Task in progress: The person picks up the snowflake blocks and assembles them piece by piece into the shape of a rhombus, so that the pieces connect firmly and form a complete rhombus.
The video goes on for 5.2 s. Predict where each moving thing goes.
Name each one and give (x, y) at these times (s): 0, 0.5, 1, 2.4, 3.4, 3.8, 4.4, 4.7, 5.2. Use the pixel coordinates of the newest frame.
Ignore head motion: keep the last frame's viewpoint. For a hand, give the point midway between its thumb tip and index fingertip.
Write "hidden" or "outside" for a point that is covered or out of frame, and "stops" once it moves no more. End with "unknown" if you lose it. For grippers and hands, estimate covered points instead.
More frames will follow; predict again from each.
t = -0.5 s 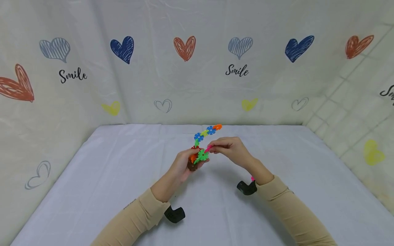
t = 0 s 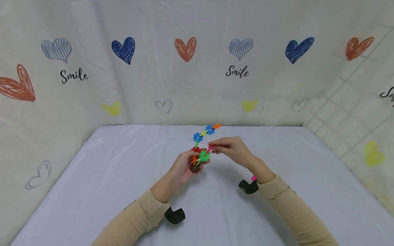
multicolored snowflake block assembly: (199, 149) (196, 150) (196, 153) (193, 154) (194, 155) (194, 156) stops
pink snowflake block: (209, 148) (208, 150) (208, 152) (203, 153) (204, 154) (204, 155) (204, 156) (205, 157) hidden
teal green snowflake block: hidden (238, 148) (238, 147) (232, 144) (212, 146) (208, 149) (207, 150) stops
left hand: (207, 151) (202, 151) (206, 152) (205, 152) (207, 154) (207, 155) (208, 155) (209, 157) (212, 160)
right hand: (217, 148) (237, 139) (245, 146) (238, 142) (218, 144) (215, 147) (213, 147) (213, 148) (214, 151)

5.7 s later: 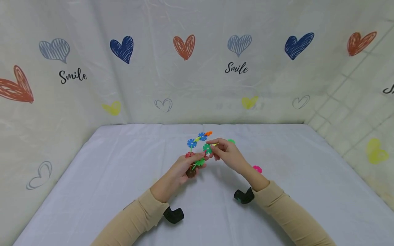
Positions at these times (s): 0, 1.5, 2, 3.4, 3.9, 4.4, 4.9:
multicolored snowflake block assembly: (195, 154) (192, 159) (192, 158) (192, 160) (193, 162) (195, 164) (197, 163)
pink snowflake block: hidden (198, 157) (198, 156) (198, 158) (200, 159) (202, 163) (203, 163)
light green snowflake block: (231, 141) (231, 141) (231, 142) (233, 140) (228, 138) (216, 141) (207, 146)
left hand: (211, 154) (200, 151) (198, 151) (202, 149) (205, 152) (207, 155) (207, 154)
right hand: (214, 146) (232, 136) (236, 140) (240, 138) (234, 138) (221, 139) (211, 143)

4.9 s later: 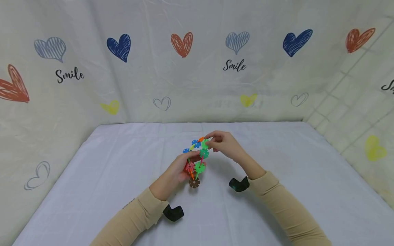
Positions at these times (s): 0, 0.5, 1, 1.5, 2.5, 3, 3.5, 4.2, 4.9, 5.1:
right hand: (210, 142) (208, 142) (206, 145) (204, 143) (207, 150) (208, 153) (208, 151) (208, 151) (208, 143) (208, 143)

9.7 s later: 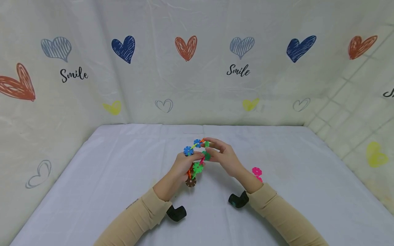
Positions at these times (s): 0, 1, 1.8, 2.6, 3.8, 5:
light green snowflake block: (207, 145) (205, 149) (204, 146) (204, 148) (201, 149) (204, 155)
yellow snowflake block: hidden hidden hidden hidden (216, 144) (202, 148)
left hand: (209, 155) (210, 155) (206, 150) (203, 148) (200, 149) (206, 154)
right hand: (209, 145) (210, 144) (210, 144) (210, 146) (224, 145) (207, 145)

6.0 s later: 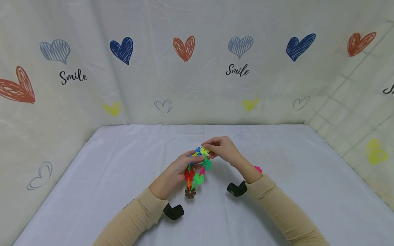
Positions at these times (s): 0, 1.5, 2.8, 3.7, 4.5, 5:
yellow snowflake block: (205, 151) (203, 148) (197, 150) (199, 151) (200, 153) (201, 153)
pink snowflake block: (258, 169) (258, 169) (258, 169) (256, 169) (256, 165) (226, 144)
right hand: (208, 147) (207, 155) (225, 151) (264, 168) (261, 163) (232, 141)

